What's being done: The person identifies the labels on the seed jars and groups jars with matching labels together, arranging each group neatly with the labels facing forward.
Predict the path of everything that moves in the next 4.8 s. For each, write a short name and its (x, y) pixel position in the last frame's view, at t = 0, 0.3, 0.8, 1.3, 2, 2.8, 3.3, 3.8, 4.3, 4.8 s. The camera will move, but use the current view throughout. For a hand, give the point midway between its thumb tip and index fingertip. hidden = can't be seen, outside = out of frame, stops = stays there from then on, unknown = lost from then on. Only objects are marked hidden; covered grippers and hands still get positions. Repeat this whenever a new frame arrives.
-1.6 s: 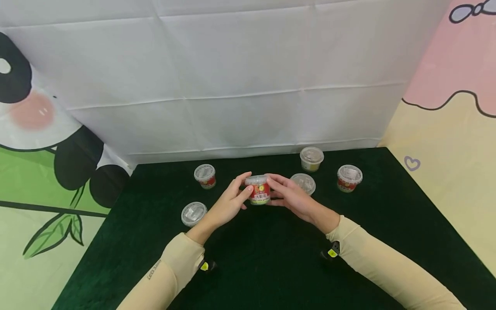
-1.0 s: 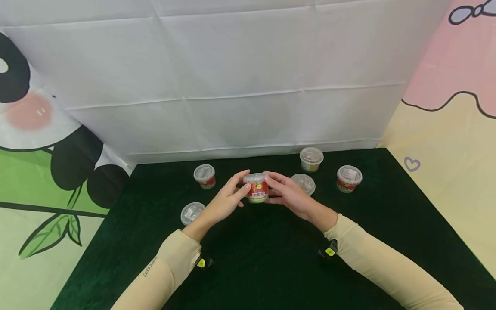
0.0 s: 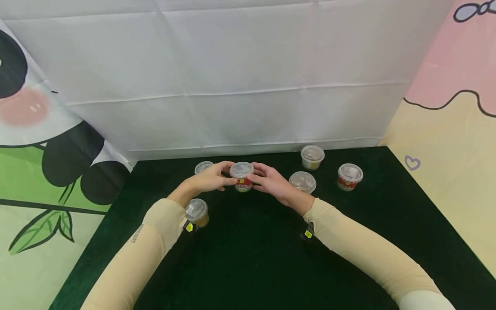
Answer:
red-labeled clear plastic seed jar: (242, 176) (237, 173) (233, 169) (232, 171) stops
left hand: (231, 172) (225, 171) (221, 170) (219, 171) (218, 171) (219, 172) (223, 166) (265, 178) (289, 189) (290, 188)
right hand: (242, 169) (236, 167) (231, 165) (231, 166) (229, 166) (229, 165) (239, 163) (277, 164) (309, 173) (305, 179)

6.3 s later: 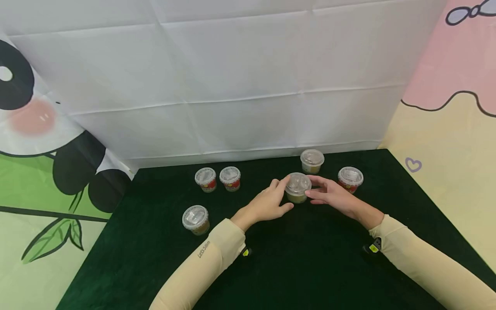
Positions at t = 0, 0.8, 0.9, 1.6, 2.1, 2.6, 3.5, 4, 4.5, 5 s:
yellow-labeled clear plastic seed jar: (298, 188) (283, 188) (282, 189) (278, 188) (277, 186) (275, 187) stops
left hand: (284, 189) (269, 188) (267, 189) (264, 188) (262, 185) (259, 185) (256, 184) (260, 184) (265, 185) (264, 187)
right hand: (298, 184) (288, 180) (286, 180) (281, 181) (280, 181) (276, 182) (273, 181) (273, 179) (269, 179) (268, 180)

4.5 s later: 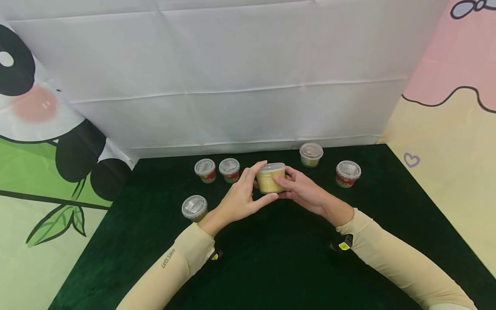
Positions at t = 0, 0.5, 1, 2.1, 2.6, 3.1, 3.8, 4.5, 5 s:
left hand: (263, 178) (262, 179) (261, 179) (259, 178) (256, 178) stops

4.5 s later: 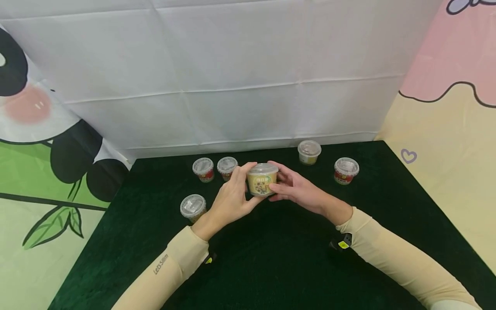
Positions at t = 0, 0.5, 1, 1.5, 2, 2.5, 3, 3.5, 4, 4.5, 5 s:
yellow-labeled clear plastic seed jar: (262, 180) (260, 179) (259, 181) (258, 184) (257, 184) (249, 190) (234, 194) (227, 201) (225, 205) stops
left hand: (253, 179) (252, 178) (250, 180) (250, 182) (242, 183) (228, 190) (220, 190) (214, 197) (213, 203) stops
right hand: (263, 173) (264, 172) (263, 172) (261, 171) (259, 174) (250, 179) (234, 187) (227, 197) stops

